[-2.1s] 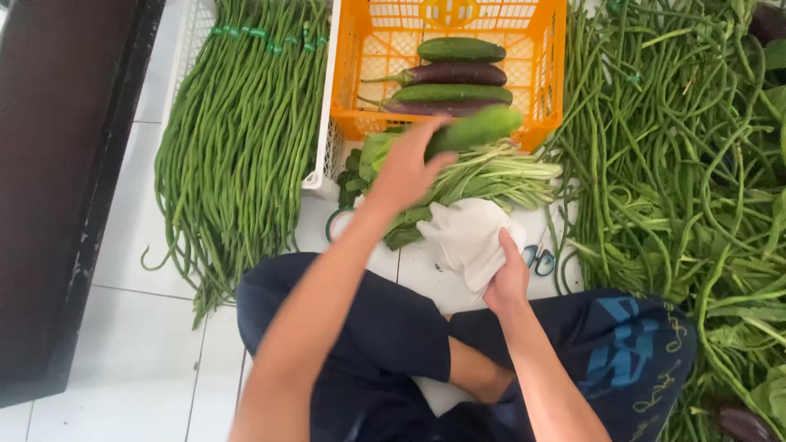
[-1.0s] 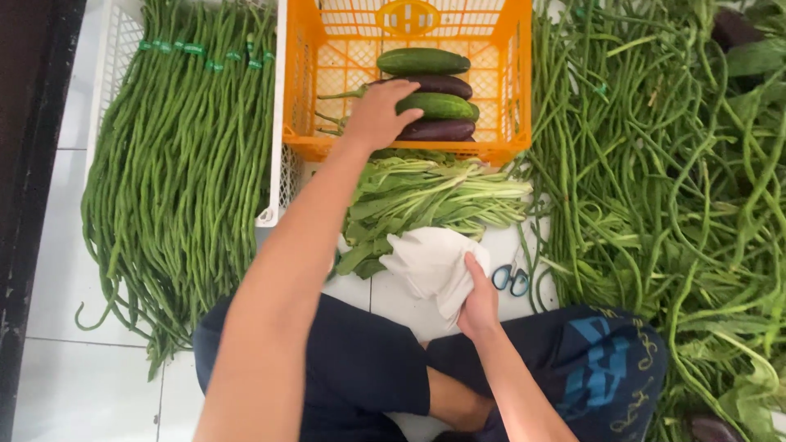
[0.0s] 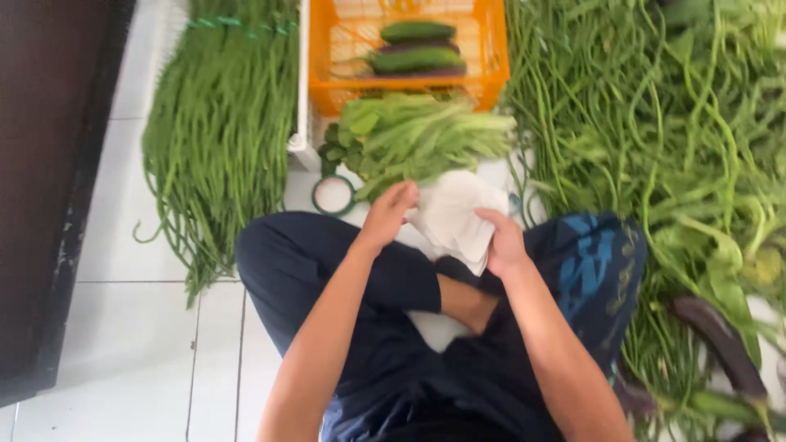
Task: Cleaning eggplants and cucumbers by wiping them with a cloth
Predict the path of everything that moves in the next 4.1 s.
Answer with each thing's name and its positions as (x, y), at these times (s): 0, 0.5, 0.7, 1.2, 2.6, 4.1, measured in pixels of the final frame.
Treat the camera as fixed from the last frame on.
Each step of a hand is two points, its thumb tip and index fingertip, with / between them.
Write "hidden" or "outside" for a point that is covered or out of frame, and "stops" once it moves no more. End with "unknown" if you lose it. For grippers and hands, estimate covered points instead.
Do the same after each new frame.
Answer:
white cloth: (458, 217) (473, 248) (465, 238) (488, 90) (473, 83) (473, 83)
curved purple eggplant: (721, 340) (721, 340) (721, 340) (721, 340) (733, 336) outside
dark purple eggplant: (632, 395) (632, 395) (632, 395) (632, 395) (632, 395) (638, 380)
left hand: (413, 189)/(412, 184) (451, 222)/(450, 213) (437, 206)/(434, 198) (437, 208)/(434, 198) (448, 272)/(452, 244) (456, 275)/(454, 250)
right hand: (472, 212)/(470, 201) (495, 247)/(496, 238) (492, 238)/(493, 224) (513, 72)/(505, 63) (706, 348)/(742, 333) (615, 395)/(631, 366)

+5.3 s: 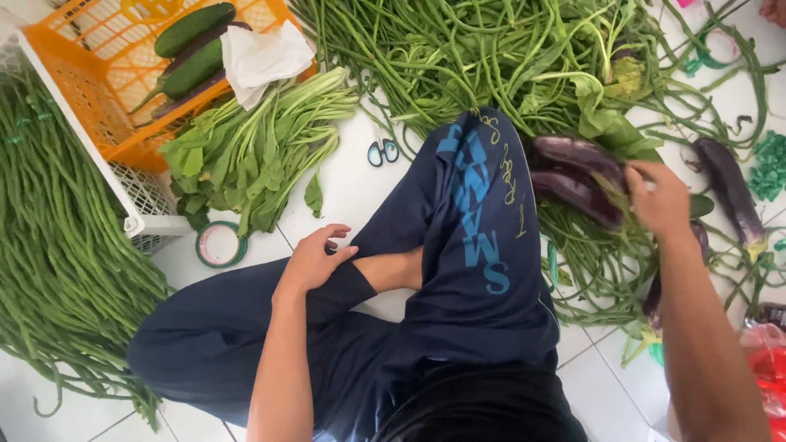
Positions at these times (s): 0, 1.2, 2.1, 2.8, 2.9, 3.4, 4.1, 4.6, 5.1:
straight purple eggplant: (669, 275) (606, 216) (515, 217) (515, 217) (515, 217) (515, 217) (373, 241) (263, 189) (260, 187)
green cucumber: (698, 205) (698, 205) (656, 218) (647, 224) (621, 237) (588, 271) stops
left hand: (353, 248)/(350, 230) (357, 243)/(355, 225) (358, 261)/(355, 230) (356, 254)/(353, 238) (355, 257)/(353, 237) (356, 253)/(352, 235) (354, 229)/(381, 212) (274, 196)/(292, 175) (275, 191)/(288, 173)
right hand: (629, 169)/(628, 166) (581, 225)/(607, 205) (667, 239)/(660, 200) (642, 249)/(661, 218) (623, 262)/(631, 230) (597, 218)/(599, 214) (419, 228)/(379, 210) (315, 53)/(329, 60) (288, 49)/(288, 31)

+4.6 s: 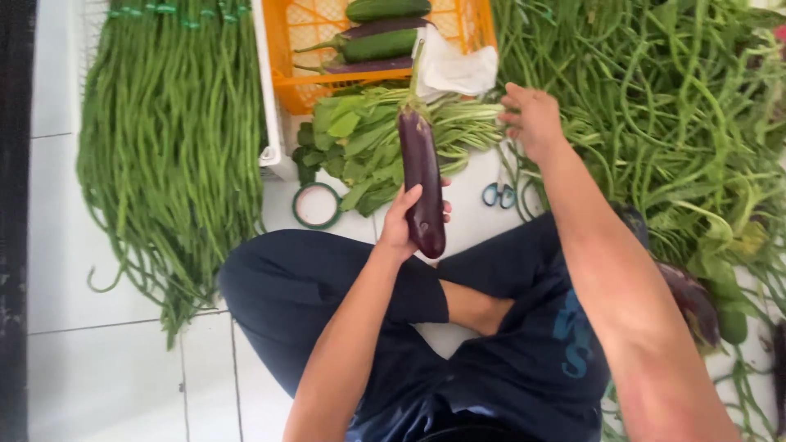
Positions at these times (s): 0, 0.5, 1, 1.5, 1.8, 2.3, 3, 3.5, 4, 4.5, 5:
white cloth: (454, 69) (472, 73) (562, 122) (453, 149) (430, 174) (532, 203) (411, 207) (531, 166) (423, 207) (570, 174) (420, 215)
straight purple eggplant: (421, 182) (419, 179) (436, 192) (441, 216) (424, 215) (428, 190) (410, 184) (426, 191) (421, 186) (434, 194) (418, 195)
left hand: (419, 190)/(435, 178) (421, 186)/(431, 174) (439, 200)/(442, 182) (440, 197)/(442, 182) (416, 194)/(427, 189) (423, 184)/(421, 164) (407, 184)/(419, 178) (425, 181)/(412, 164) (411, 187)/(405, 166) (437, 184)/(425, 166) (408, 190)/(403, 170)
right hand: (508, 84)/(509, 94) (497, 71)/(494, 53) (583, 112)/(575, 93) (434, 182)/(448, 131) (415, 217)/(435, 160) (596, 183)/(551, 168) (421, 259)/(412, 223) (509, 182)/(524, 171) (424, 262)/(422, 217) (575, 185)/(582, 174) (424, 263)/(419, 224)

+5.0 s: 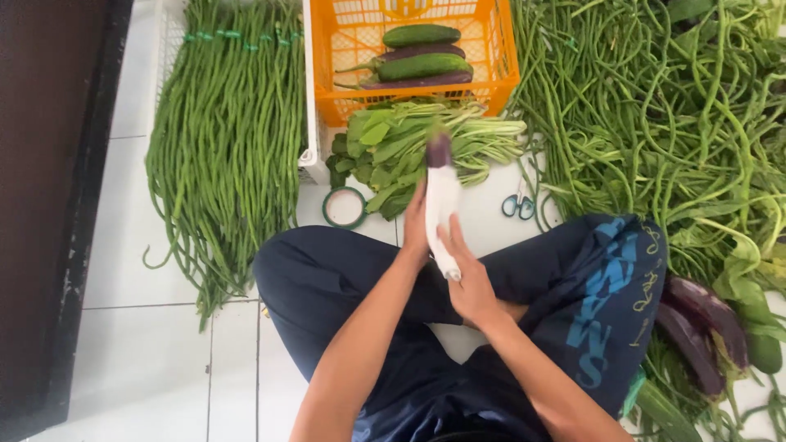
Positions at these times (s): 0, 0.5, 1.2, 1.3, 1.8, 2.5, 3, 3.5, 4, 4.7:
white cloth: (442, 215) (564, 174) (445, 207) (453, 203) (531, 149) (519, 231) (453, 145) (444, 240) (542, 165) (499, 251)
straight purple eggplant: (441, 199) (461, 200) (443, 193) (454, 199) (469, 208) (448, 196) (444, 210) (441, 185) (462, 207) (446, 196)
left hand: (432, 195)/(429, 178) (458, 192)/(452, 177) (434, 189)/(431, 170) (447, 194)/(447, 176) (471, 196)/(467, 178) (455, 201)/(440, 174) (450, 194)/(446, 181) (427, 189)/(425, 176) (476, 200)/(472, 188) (439, 189)/(441, 176)
right hand: (444, 261)/(440, 225) (533, 192)/(546, 183) (442, 253)/(443, 208) (452, 216)/(461, 177) (497, 171)/(508, 183) (547, 217)/(541, 213) (453, 191)/(464, 146) (476, 299)/(443, 261) (523, 170)/(540, 154) (515, 239)/(514, 240)

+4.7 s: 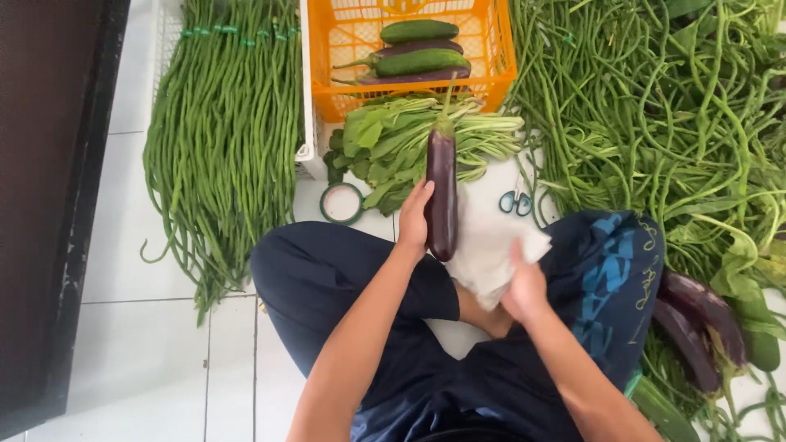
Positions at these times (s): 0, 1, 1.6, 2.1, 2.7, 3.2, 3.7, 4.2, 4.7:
white cloth: (494, 248) (445, 221) (519, 146) (433, 228) (427, 227) (457, 248) (437, 262) (445, 263) (454, 287)
straight purple eggplant: (441, 193) (431, 188) (453, 212) (427, 191) (414, 195) (431, 191) (433, 204) (422, 211) (419, 221)
left hand: (434, 185)/(437, 173) (431, 182)/(423, 168) (439, 185)/(447, 173) (405, 175)/(417, 169) (393, 177)/(410, 178) (432, 176)/(423, 169) (422, 178)/(429, 172) (417, 180)/(420, 176) (407, 186)/(412, 174)
right hand: (509, 236)/(509, 237) (439, 252)/(435, 220) (489, 186)/(509, 136) (438, 291)/(427, 245) (428, 276)/(433, 227) (443, 243)/(455, 224) (450, 218)/(429, 232) (443, 215)/(455, 222) (444, 248)/(439, 229)

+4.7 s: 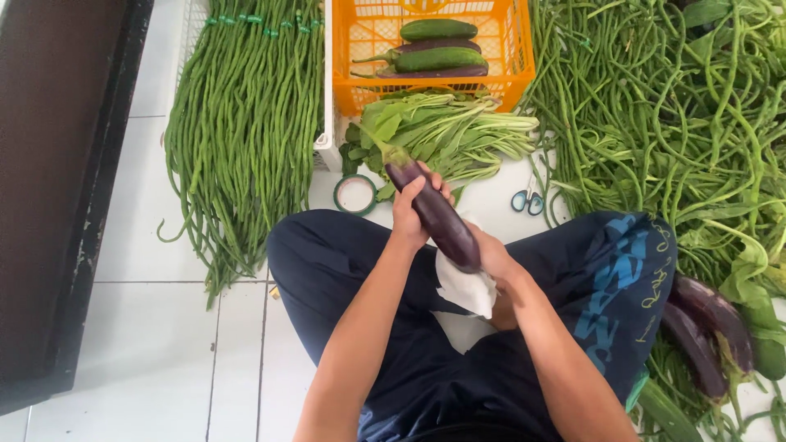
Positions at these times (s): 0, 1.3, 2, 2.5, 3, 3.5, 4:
white cloth: (465, 282) (458, 286) (468, 293) (473, 298) (476, 299) (530, 155) (446, 148)
straight purple eggplant: (434, 215) (436, 218) (441, 221) (442, 224) (445, 224) (451, 226) (451, 233)
left hand: (424, 179)/(429, 167) (423, 184)/(434, 179) (425, 188)/(435, 184) (425, 190)/(439, 187) (430, 191)/(443, 187) (467, 195)/(474, 207) (474, 196)/(469, 196)
right hand: (457, 243)/(452, 224) (451, 233)/(444, 241) (461, 246)/(456, 251) (456, 259)/(456, 261) (465, 262)/(459, 262) (516, 143)/(533, 135) (446, 173)/(438, 148)

